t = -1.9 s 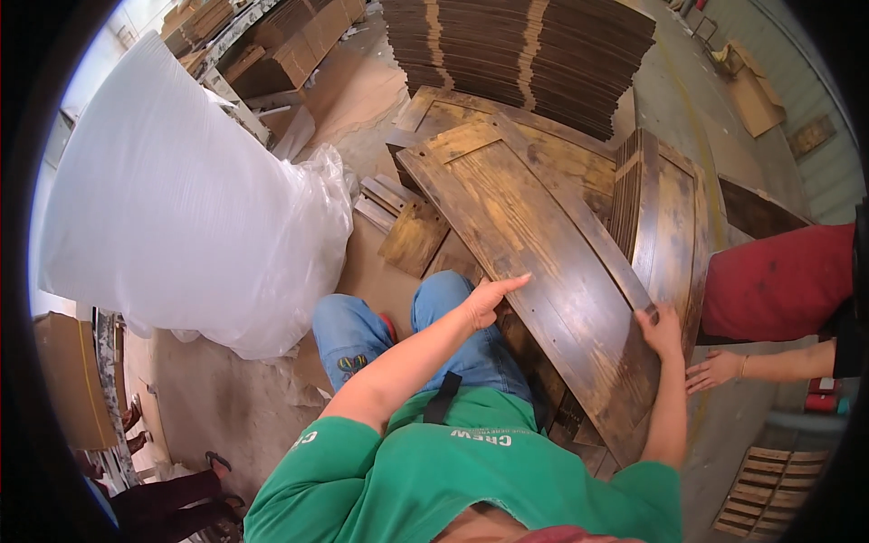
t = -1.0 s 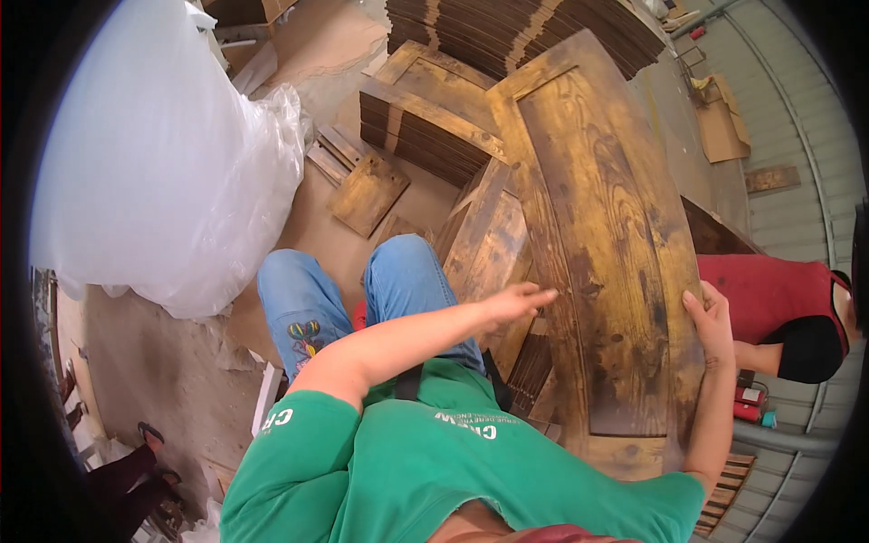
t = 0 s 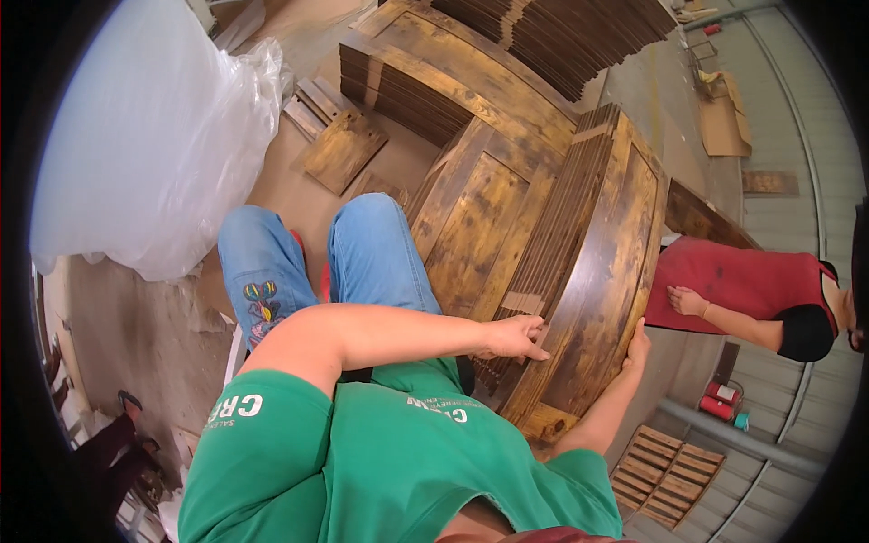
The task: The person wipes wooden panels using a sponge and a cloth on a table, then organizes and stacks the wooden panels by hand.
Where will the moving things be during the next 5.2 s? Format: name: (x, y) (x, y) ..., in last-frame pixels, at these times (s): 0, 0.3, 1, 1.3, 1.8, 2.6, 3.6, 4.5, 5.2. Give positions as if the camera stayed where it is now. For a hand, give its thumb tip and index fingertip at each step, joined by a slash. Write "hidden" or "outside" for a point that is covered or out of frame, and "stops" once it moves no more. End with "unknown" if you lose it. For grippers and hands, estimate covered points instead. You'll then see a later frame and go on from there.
long rustic brown wooden panel: (604, 278) (600, 273) (594, 269) (588, 278) (574, 274) (593, 281) (602, 256) (602, 256) (581, 276)
left hand: (549, 358)/(552, 333) (540, 354)/(539, 320) (522, 360)/(531, 328) (483, 374)/(489, 358) (487, 404)/(494, 383) (435, 288)/(439, 276) (276, 214)/(257, 208) (262, 216)/(245, 212) (265, 214)/(249, 209)
right hand: (641, 317)/(629, 323) (645, 300)/(632, 308) (648, 305)/(640, 312) (607, 338)/(611, 339) (590, 357)/(608, 359) (606, 358)/(622, 359) (477, 283)/(491, 261) (597, 337)/(612, 335) (576, 397)/(564, 399)

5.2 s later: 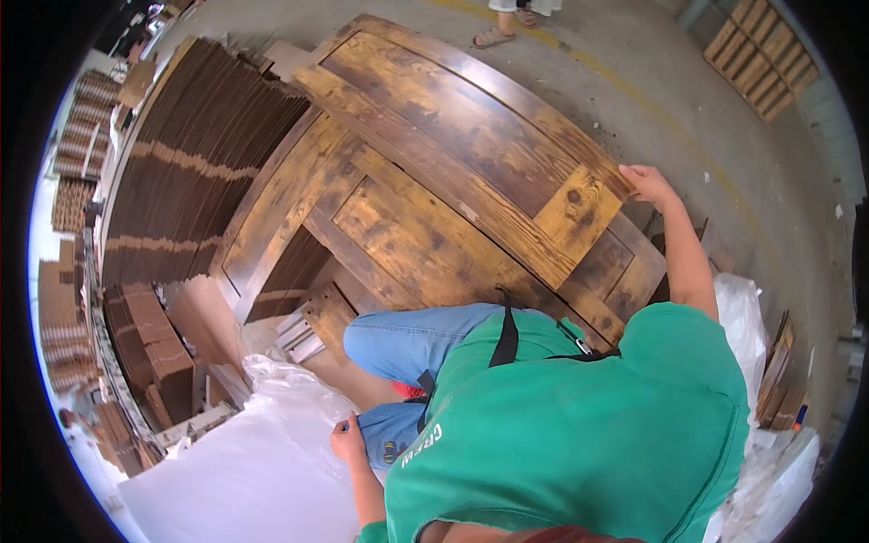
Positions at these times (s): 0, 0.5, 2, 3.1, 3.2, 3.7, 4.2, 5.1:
long rustic brown wooden panel: (468, 136) (470, 135) (470, 108) (399, 146) (414, 157) (420, 143) (417, 151) (390, 98)
left hand: (353, 417)/(349, 426) (354, 399)/(347, 406) (501, 263)/(510, 268) (345, 282)/(384, 242) (398, 271)/(416, 247) (453, 262)/(450, 257) (475, 247)/(473, 247) (293, 186)/(313, 173)
right hand: (620, 167)/(622, 178) (619, 183)/(616, 199) (612, 190)/(616, 192) (454, 120)/(445, 99) (524, 102)/(521, 88) (573, 124)/(579, 122) (577, 125)/(589, 140) (587, 28)/(596, 58)

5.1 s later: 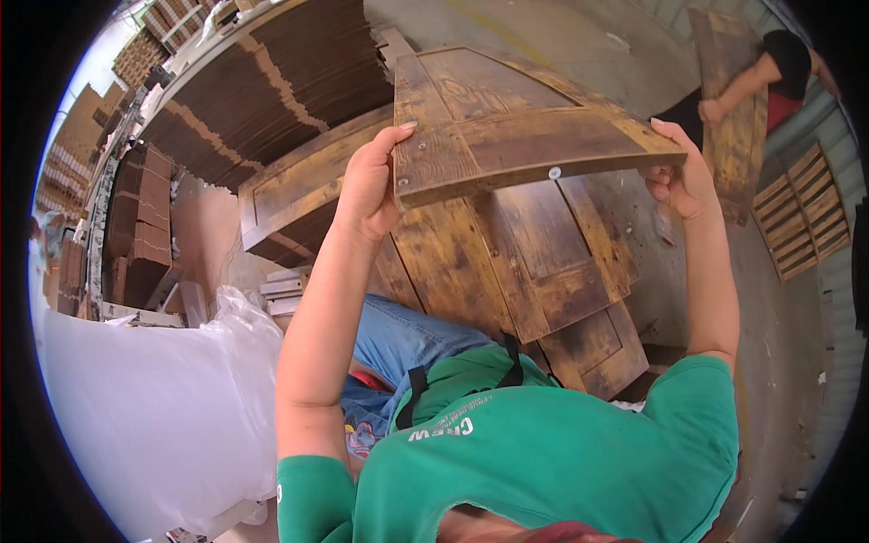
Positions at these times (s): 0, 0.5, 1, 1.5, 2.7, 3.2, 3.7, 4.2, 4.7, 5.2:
long rustic brown wooden panel: (509, 109) (509, 100) (503, 153) (486, 158) (521, 164) (510, 148) stops
left hand: (406, 130)/(422, 131) (404, 122)/(418, 123) (452, 226)/(448, 224) (477, 294)/(471, 289) (406, 314)/(411, 310) (311, 389)/(302, 388) (323, 403)/(312, 403) (319, 402)/(312, 397) (353, 434)/(351, 428) (226, 407)/(227, 409)
right hand: (659, 124)/(657, 147) (659, 117)/(657, 139) (620, 209)/(616, 217) (532, 194)/(538, 182) (508, 216)/(521, 184) (478, 201)/(493, 168) (478, 193)/(473, 156) (495, 193)/(476, 158) (453, 251)/(452, 237) (468, 387)/(476, 376)

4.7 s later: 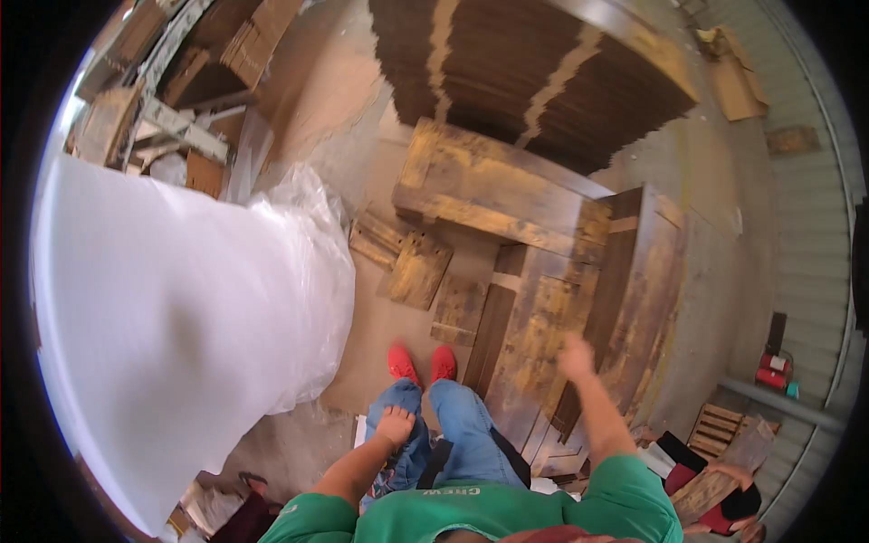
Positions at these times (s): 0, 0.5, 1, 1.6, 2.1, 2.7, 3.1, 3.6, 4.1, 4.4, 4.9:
left hand: (409, 428)/(406, 420) (325, 389)/(318, 384) (294, 324)/(298, 316) (332, 314)/(336, 299) (400, 326)/(406, 311) (355, 379)/(354, 360) (336, 391)/(331, 376) (327, 397)/(321, 386) (368, 325)/(368, 313) (464, 374)/(466, 358) (382, 337)/(394, 325)
right hand: (565, 359)/(569, 346) (531, 460)/(532, 451) (359, 476)/(363, 473) (374, 469)/(377, 465) (379, 490)/(381, 489) unknown

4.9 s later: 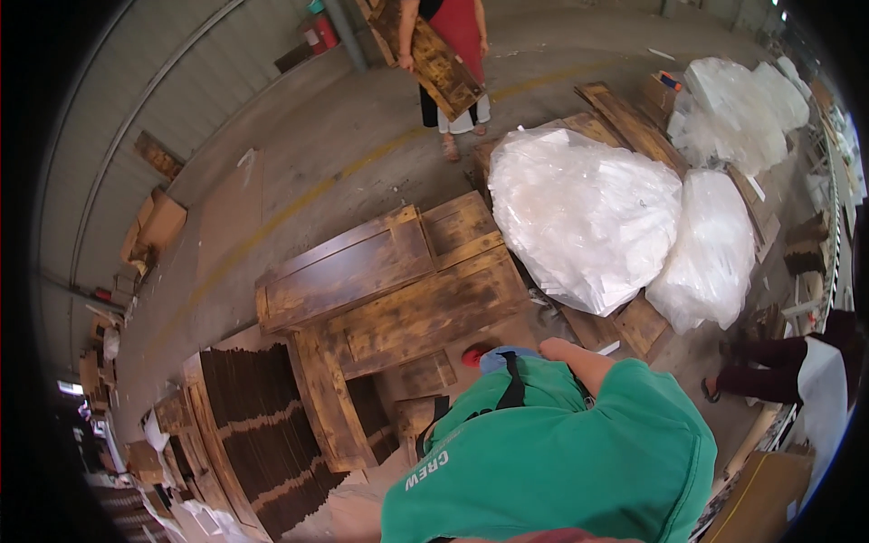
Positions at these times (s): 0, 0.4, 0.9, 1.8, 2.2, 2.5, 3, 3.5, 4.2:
left hand: (433, 449)/(426, 443) (432, 467)/(423, 463) (464, 457)/(462, 458) (442, 472)/(441, 475) (424, 420)/(424, 418) (444, 444)/(443, 446) (436, 454)/(436, 457) (437, 440)/(437, 445) (482, 452)/(482, 455)
right hand: (540, 356)/(543, 355) (537, 344)/(539, 342) (490, 316)/(490, 311) (486, 318)/(487, 313) (530, 302)/(533, 296) (507, 332)/(506, 326) (570, 195)/(577, 173) (508, 323)/(510, 314) (480, 325)/(482, 319)

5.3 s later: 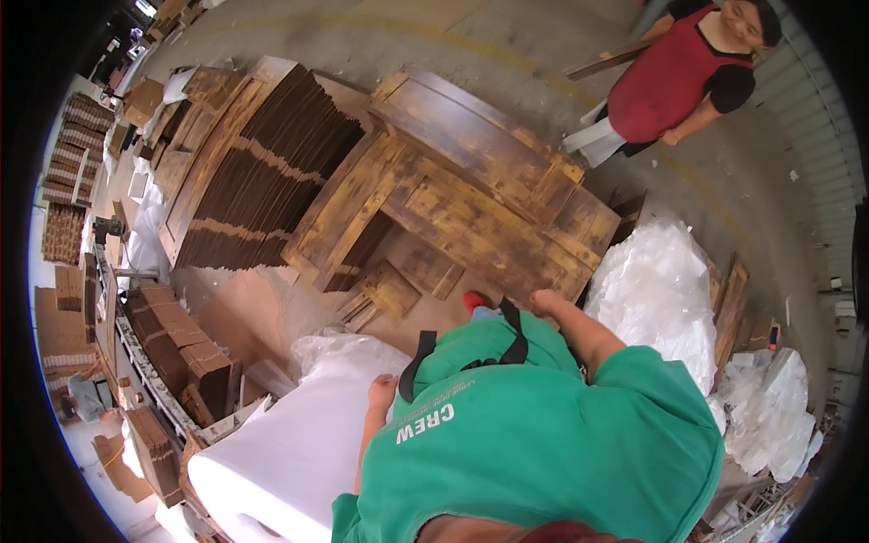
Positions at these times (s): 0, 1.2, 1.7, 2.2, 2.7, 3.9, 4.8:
left hand: (395, 379)/(390, 378) (425, 427)/(425, 429) (464, 438)/(467, 441) (430, 411)/(430, 413) (251, 460)/(241, 458) (207, 465)/(205, 465) (233, 473)/(226, 474)
right hand: (538, 311)/(537, 309) (377, 6)/(354, 29) (398, 229)/(396, 228) (439, 265)/(447, 263) (471, 226)/(485, 222) (335, 273)/(340, 264) (203, 187)/(203, 176)

